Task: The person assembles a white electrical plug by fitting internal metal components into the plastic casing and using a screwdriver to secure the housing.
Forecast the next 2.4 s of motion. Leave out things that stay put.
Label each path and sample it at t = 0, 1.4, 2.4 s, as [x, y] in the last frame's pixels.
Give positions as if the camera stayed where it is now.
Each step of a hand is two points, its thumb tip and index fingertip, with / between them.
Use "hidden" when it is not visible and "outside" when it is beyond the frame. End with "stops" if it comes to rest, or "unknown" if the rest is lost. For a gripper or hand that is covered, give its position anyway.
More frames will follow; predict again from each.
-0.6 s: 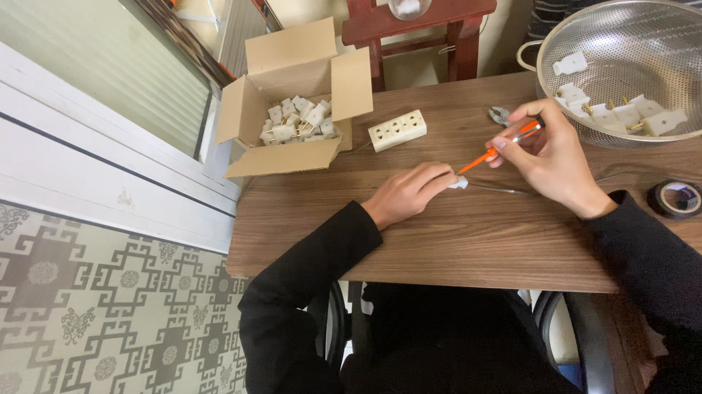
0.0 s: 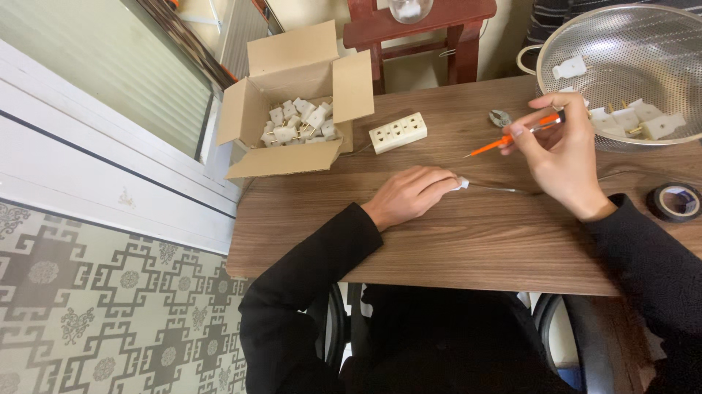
orange screwdriver: [513, 136] [511, 148] [506, 154]
white electrical plug: [460, 183] [444, 169] [444, 173]
left hand: [444, 183]/[460, 181] [436, 173]/[450, 163] [434, 175]/[449, 169]
right hand: [516, 125]/[536, 110] [496, 150]/[509, 131] [490, 155]/[499, 142]

